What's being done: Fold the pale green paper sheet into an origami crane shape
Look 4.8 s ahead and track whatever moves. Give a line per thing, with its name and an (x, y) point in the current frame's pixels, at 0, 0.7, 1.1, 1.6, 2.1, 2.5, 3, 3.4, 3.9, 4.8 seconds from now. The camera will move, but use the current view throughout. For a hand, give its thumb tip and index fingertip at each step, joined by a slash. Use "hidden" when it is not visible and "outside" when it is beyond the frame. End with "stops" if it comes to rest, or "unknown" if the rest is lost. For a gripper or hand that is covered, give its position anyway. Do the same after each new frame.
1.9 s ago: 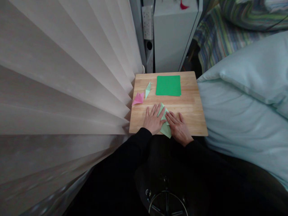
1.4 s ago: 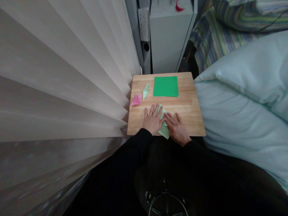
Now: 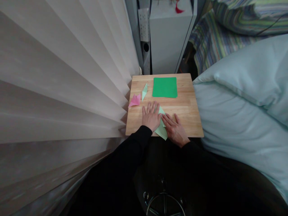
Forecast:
pale green creased paper sheet: (162, 127) (163, 137) (172, 138) (178, 146) (172, 145) (172, 145) (172, 144) (172, 140) stops
left hand: (161, 114)/(159, 104) (162, 123)/(160, 118) (166, 122)/(165, 123) (172, 117)/(166, 122) (173, 118)/(167, 121) (172, 117)/(163, 122) (169, 115)/(167, 116) (167, 114)/(166, 117) (171, 118)/(168, 118) (168, 115)/(164, 117)
right hand: (166, 126)/(160, 118) (167, 120)/(167, 118) (174, 110)/(171, 121) (168, 121)/(172, 126) (166, 123)/(170, 129) (165, 122)/(170, 130) (166, 121)/(168, 127) (166, 121)/(165, 126) stops

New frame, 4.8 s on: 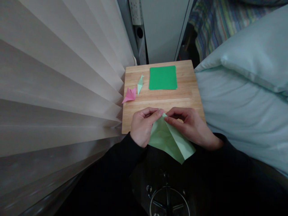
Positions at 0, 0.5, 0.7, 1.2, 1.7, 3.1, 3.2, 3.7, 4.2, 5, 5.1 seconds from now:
pale green creased paper sheet: (171, 139) (180, 147) (177, 140) (172, 129) (165, 134) (175, 134) (177, 135) (175, 136) (177, 136) (183, 135) (184, 141)
left hand: (166, 110)/(161, 112) (171, 126)/(170, 115) (164, 123)/(163, 117) (164, 117)/(163, 111) (163, 112)/(157, 106) (166, 113)/(162, 115) (166, 113)/(162, 115) (165, 115)/(163, 115) (164, 112)/(159, 112) (168, 115)/(161, 118) (168, 114)/(161, 118)
right hand: (162, 118)/(164, 124) (166, 122)/(171, 127) (174, 112)/(171, 118) (166, 118)/(164, 111) (160, 120)/(161, 117) (166, 115)/(165, 117) (167, 115)/(165, 118) (166, 116)/(168, 121) (166, 115)/(168, 120) (166, 116)/(166, 121) (165, 117)/(166, 122)

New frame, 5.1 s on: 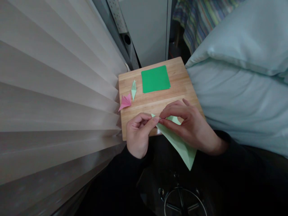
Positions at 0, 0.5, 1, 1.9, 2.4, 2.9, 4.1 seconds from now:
pale green creased paper sheet: (180, 142) (182, 142) (186, 147) (184, 147) (185, 148) (184, 145) (174, 144)
left hand: (161, 117)/(155, 121) (162, 118)/(156, 118) (161, 117)/(156, 118) (160, 118)/(156, 118) (160, 118)/(152, 122) (151, 112)/(144, 119) (160, 119)/(159, 123)

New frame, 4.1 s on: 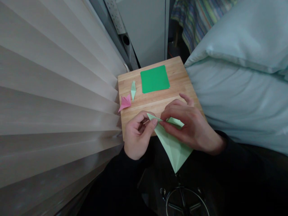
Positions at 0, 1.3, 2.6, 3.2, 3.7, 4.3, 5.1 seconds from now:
pale green creased paper sheet: (174, 144) (175, 141) (165, 137) (179, 133) (171, 141) (169, 142) (170, 144)
left hand: (159, 119)/(159, 123) (158, 120)/(153, 127) (157, 117)/(155, 119) (159, 121)/(158, 119) (163, 118)/(156, 127) (160, 118)/(153, 126) (161, 119)/(150, 126)
right hand: (161, 122)/(163, 126) (158, 122)/(161, 126) (160, 122)/(158, 124) (159, 123)/(162, 125) (159, 124)/(163, 128) (156, 124)/(161, 128) (153, 124)/(158, 128)

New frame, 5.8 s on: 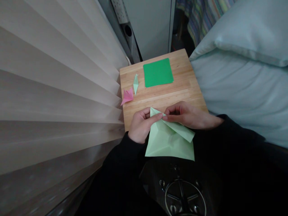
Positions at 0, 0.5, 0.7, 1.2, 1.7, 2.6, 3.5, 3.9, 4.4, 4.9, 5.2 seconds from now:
pale green creased paper sheet: (170, 137) (171, 136) (171, 135) (171, 133) (172, 134) (172, 129) (171, 133) (171, 132) (162, 126) (163, 120) (164, 122)
left hand: (166, 114)/(160, 116) (166, 114)/(160, 116) (166, 114)/(161, 116) (165, 114)/(160, 116) (164, 113)/(159, 116) (164, 121)/(164, 124) (167, 122)/(166, 124) (165, 123)/(166, 124) (158, 116)/(159, 118) (161, 110)/(156, 106) (163, 114)/(160, 110)
right hand: (160, 121)/(167, 125) (160, 119)/(166, 124) (160, 119)/(165, 123) (160, 118)/(165, 120) (161, 115)/(164, 119) (167, 119)/(168, 124) (169, 120)/(168, 124) (168, 121)/(168, 125) (168, 124)/(158, 117) (168, 105)/(169, 109) (167, 106)/(170, 107)

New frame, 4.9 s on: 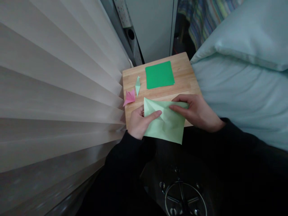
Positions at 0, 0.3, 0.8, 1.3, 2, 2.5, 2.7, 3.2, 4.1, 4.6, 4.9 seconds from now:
pale green creased paper sheet: (164, 121) (165, 123) (172, 122) (174, 125) (175, 125) (177, 127) (178, 129) (178, 133) (177, 131) (176, 127) (174, 128)
left hand: (162, 111)/(157, 107) (164, 115)/(161, 111) (165, 115)/(168, 105) (167, 112)/(170, 116) (160, 110)/(168, 111) (170, 112)/(173, 117) (171, 113)/(172, 119) (173, 116)/(170, 120) (174, 116)/(174, 119) (173, 116)/(171, 119) (169, 112)/(167, 115)
right hand: (169, 107)/(170, 110) (168, 107)/(171, 109) (171, 102)/(177, 99) (170, 101)/(172, 103) (168, 103)/(168, 107) (165, 104)/(168, 107) (166, 103)/(169, 106) (169, 103)/(172, 109) (170, 105)/(173, 109) (166, 107)/(171, 111) (167, 108)/(172, 113)

